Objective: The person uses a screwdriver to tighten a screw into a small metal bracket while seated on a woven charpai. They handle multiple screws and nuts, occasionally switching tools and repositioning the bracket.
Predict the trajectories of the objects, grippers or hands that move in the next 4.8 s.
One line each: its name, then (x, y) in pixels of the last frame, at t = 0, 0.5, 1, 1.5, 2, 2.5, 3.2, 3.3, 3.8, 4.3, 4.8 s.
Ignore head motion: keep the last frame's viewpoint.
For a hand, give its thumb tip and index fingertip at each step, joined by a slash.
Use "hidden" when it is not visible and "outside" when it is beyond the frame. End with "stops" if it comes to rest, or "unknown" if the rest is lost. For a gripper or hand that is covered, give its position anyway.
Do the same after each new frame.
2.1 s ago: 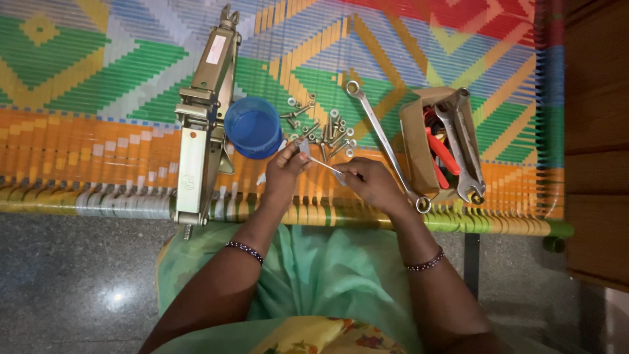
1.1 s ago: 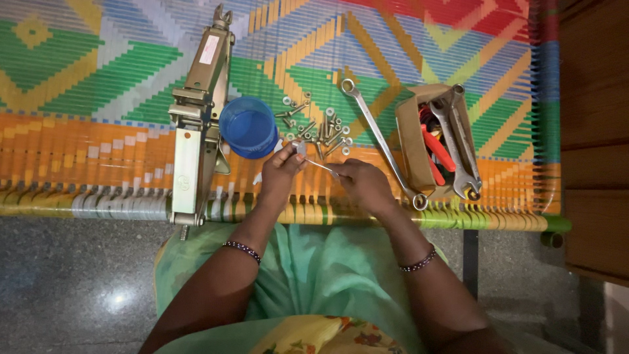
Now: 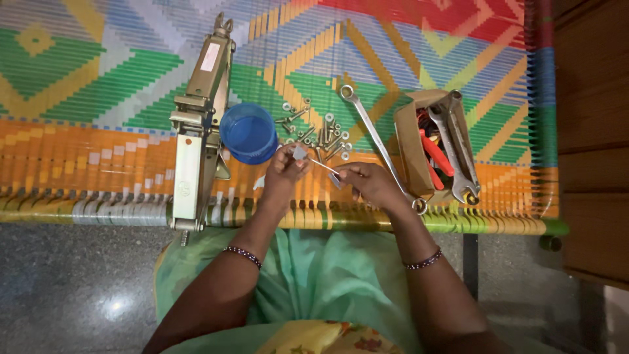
black-handled screwdriver: (340, 174) (338, 175) (340, 175) (341, 168) (341, 159) (341, 168) (339, 171) stops
small grey metal bracket: (299, 153) (300, 155) (297, 152) (302, 153) (306, 154) (310, 160) (298, 163) (298, 163) (298, 156) stops
left hand: (302, 162)/(300, 147) (303, 163)/(303, 146) (299, 160)/(300, 146) (294, 154)/(303, 151) (308, 164)/(308, 145) (302, 157)/(302, 153) (291, 152)/(301, 149) (291, 153)/(301, 148) (301, 158)/(303, 143) stops
right hand: (341, 172)/(335, 175) (340, 178)/(335, 174) (336, 181)/(334, 174) (340, 172)/(337, 170) (339, 166)/(334, 155) (345, 170)/(338, 163) (350, 173)/(336, 169) (350, 173)/(336, 169) (350, 173)/(338, 169) (340, 177)/(334, 177) (336, 177)/(330, 168)

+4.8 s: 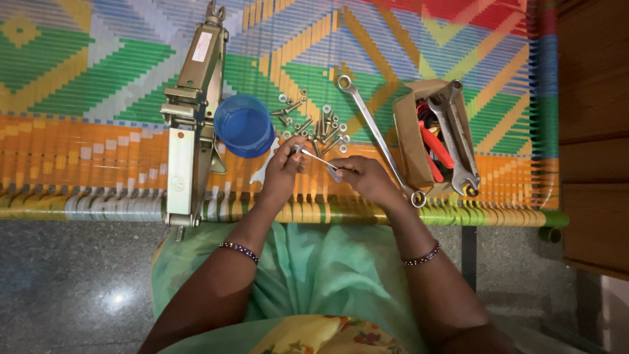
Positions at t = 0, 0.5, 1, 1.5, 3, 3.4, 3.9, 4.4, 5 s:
black-handled screwdriver: (336, 168) (333, 163) (333, 157) (334, 156) (339, 140) (353, 141) (353, 147) stops
small grey metal bracket: (296, 151) (293, 151) (294, 151) (297, 153) (304, 153) (310, 157) (303, 157) stops
left hand: (299, 155)/(304, 139) (296, 154)/(299, 139) (295, 154)/(300, 141) (298, 152)/(304, 145) (296, 148)/(307, 137) (305, 154)/(316, 145) (302, 155)/(305, 143) stops
right hand: (334, 171)/(329, 162) (338, 169)/(329, 156) (340, 168)/(332, 156) (334, 165)/(332, 159) (365, 143)/(351, 148) (360, 134)/(352, 139) (360, 139)/(355, 140) (358, 140)/(353, 141) (355, 143)/(353, 140)

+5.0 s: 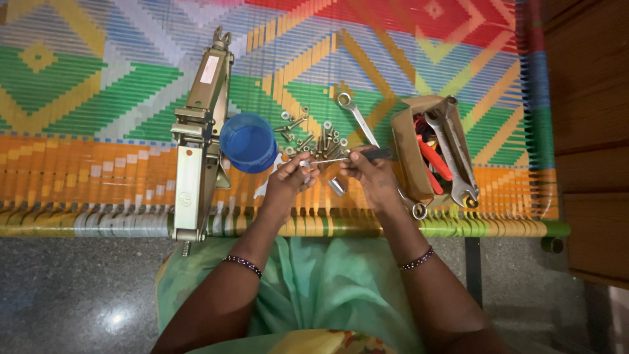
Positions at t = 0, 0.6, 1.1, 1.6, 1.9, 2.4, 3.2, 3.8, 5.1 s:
right hand: (355, 154)/(354, 151) (355, 158)/(357, 151) (351, 161)/(357, 155) (352, 161)/(366, 145) (354, 157)/(376, 140) (367, 149)/(370, 146) (363, 152)/(383, 136) (359, 153)/(378, 135) (359, 153)/(377, 135)

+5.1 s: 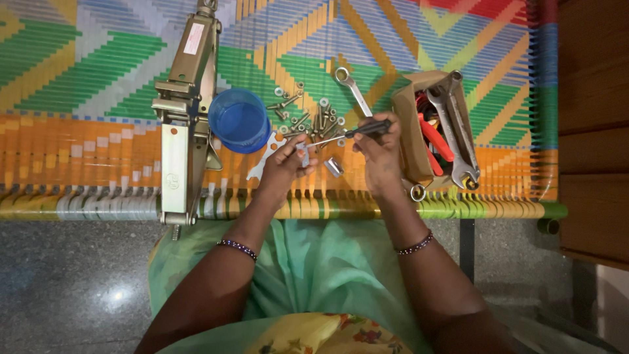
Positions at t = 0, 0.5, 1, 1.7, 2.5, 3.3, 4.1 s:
right hand: (358, 134)/(378, 115) (366, 125)/(373, 122) (365, 131)/(380, 105) (362, 133)/(376, 115) (363, 136)/(373, 125) (360, 134)/(378, 107) (366, 130)/(380, 114)

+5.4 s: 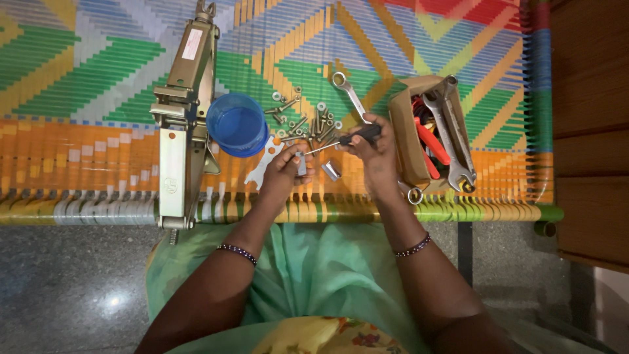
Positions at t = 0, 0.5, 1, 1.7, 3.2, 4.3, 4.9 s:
right hand: (355, 137)/(367, 116) (354, 135)/(366, 126) (349, 139)/(369, 106) (353, 136)/(364, 116) (365, 129)/(371, 121) (362, 131)/(368, 121) (351, 140)/(363, 125)

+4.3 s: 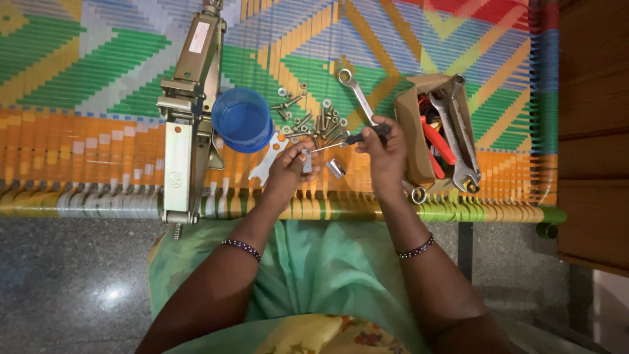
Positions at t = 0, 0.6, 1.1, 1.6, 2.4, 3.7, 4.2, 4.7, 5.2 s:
black-handled screwdriver: (350, 140) (347, 141) (348, 141) (345, 142) (342, 144) (342, 140) (339, 138) (337, 139) (371, 153)
right hand: (367, 130)/(373, 119) (356, 138)/(368, 124) (362, 132)/(374, 108) (356, 137)/(369, 116) (357, 138)/(365, 121) (360, 138)/(376, 111) (355, 131)/(368, 108) (346, 133)/(358, 109) (385, 130)/(390, 110)

